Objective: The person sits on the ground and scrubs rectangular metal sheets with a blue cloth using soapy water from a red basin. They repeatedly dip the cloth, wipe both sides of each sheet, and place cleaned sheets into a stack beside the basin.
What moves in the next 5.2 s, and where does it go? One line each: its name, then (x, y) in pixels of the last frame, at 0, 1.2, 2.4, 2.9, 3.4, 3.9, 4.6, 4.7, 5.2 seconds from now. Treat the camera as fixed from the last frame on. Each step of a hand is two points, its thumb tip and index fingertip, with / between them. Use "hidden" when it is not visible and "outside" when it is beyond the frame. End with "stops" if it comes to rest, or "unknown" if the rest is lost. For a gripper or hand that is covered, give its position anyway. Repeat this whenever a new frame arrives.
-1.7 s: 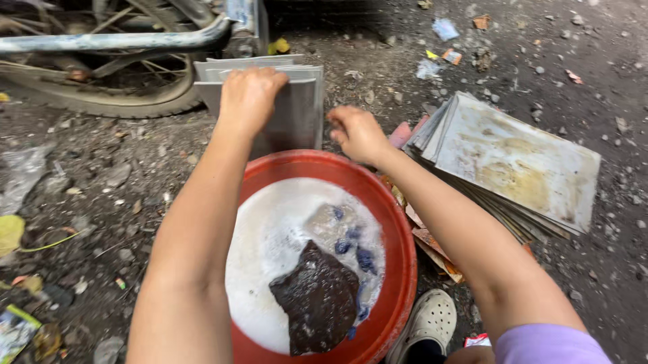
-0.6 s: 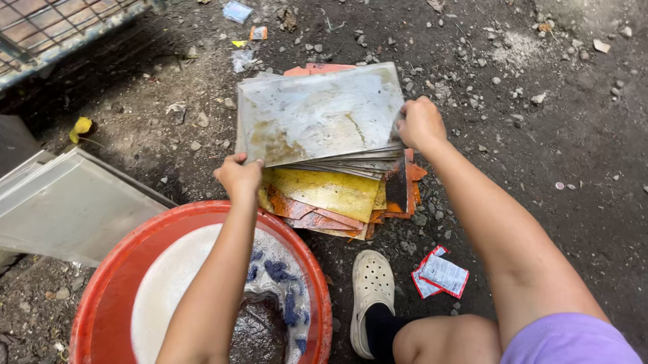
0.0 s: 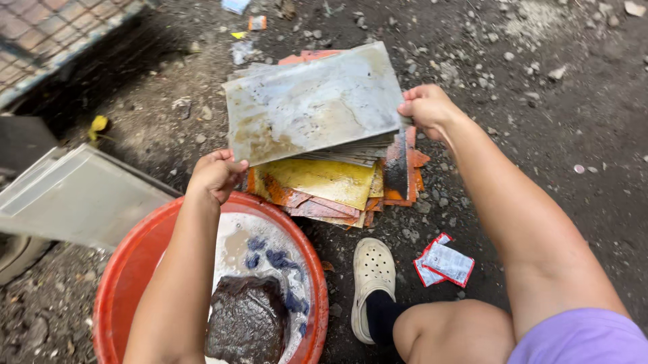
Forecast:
stained metal sheet: (314, 104) outside (176, 337) outside outside outside outside outside outside
blue cloth: (277, 268) (282, 277) outside (200, 289) outside (228, 307) (229, 360) (235, 336) (157, 361)
left hand: (244, 162)/(237, 151) outside outside outside outside outside outside outside outside
right hand: (398, 113)/(396, 107) (294, 260)/(289, 257) outside (211, 285)/(222, 269) outside/(161, 362) (234, 309)/(241, 291) (241, 362)/(240, 349) (243, 337)/(249, 329) (183, 362)/(180, 344)

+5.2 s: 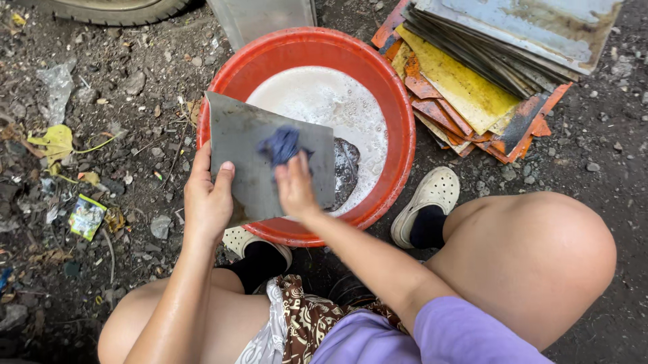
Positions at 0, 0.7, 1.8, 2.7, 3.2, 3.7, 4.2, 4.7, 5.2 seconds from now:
stained metal sheet: (268, 160) (268, 158) (266, 156) (274, 164) (271, 152) (273, 157) (269, 141) (277, 165) (258, 152)
blue cloth: (282, 146) (300, 147) (276, 193) (292, 115) (289, 109) (346, 111) (355, 130) (238, 95) (276, 118)
left hand: (229, 165)/(217, 140) (228, 164)/(211, 139) (241, 179)/(223, 134) (237, 187)/(219, 140) (237, 187)/(219, 137) (232, 194)/(218, 146) (238, 173)/(224, 125) (233, 152)/(225, 112) (220, 166)/(198, 116)
right hand: (283, 168)/(284, 154) (292, 160)/(300, 149) (283, 196)/(285, 184) (285, 113)/(287, 102) (291, 128)/(292, 116) (355, 123)/(348, 117) (357, 136)/(355, 123) (247, 129)/(259, 71) (281, 125)/(283, 112)

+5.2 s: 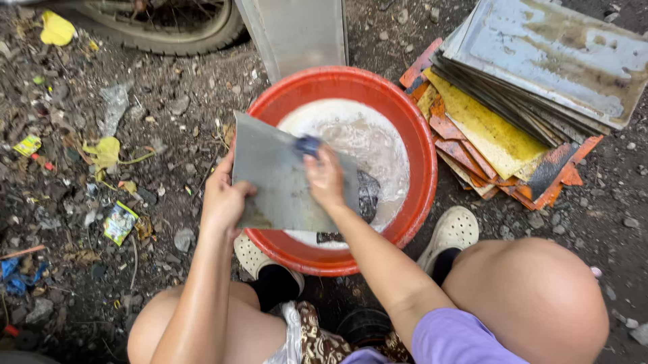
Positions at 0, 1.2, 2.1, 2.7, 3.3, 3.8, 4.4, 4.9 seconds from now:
stained metal sheet: (289, 177) (307, 157) (341, 169) (331, 159) (327, 190) (322, 173) (308, 182) (300, 170)
blue cloth: (308, 147) (389, 106) (297, 102) (409, 81) (322, 105) (357, 77) (330, 140) (311, 135)
left hand: (252, 186)/(240, 138) (262, 179)/(248, 159) (314, 126)/(313, 116) (297, 140)/(296, 135) (297, 197)/(290, 162) (295, 154)/(290, 139) (279, 175)/(260, 161) (274, 170)/(254, 159)
right hand: (312, 154)/(316, 142) (381, 100)/(392, 93) (315, 133)/(299, 83) (396, 101)/(412, 59) (323, 130)/(314, 97) (345, 76)/(358, 54) (332, 148)/(336, 137) (308, 151)/(314, 137)

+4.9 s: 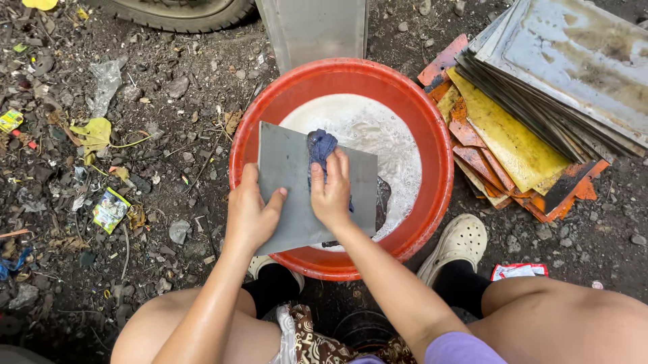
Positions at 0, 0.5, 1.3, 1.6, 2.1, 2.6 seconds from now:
stained metal sheet: (309, 189) (317, 186) (308, 194) (314, 192) (321, 177) (331, 184)
blue cloth: (322, 148) (395, 157) (326, 184) (339, 159) (364, 154) (406, 158)
left hand: (281, 188)/(261, 175) (281, 187)/(266, 170) (275, 169)/(273, 166) (284, 174)/(278, 161) (288, 168)/(278, 156) (288, 173)/(281, 157)
right hand: (318, 165)/(325, 150) (392, 168)/(395, 151) (340, 172)/(330, 158) (331, 182)/(336, 159) (356, 173)/(361, 165) (396, 187)/(388, 159)

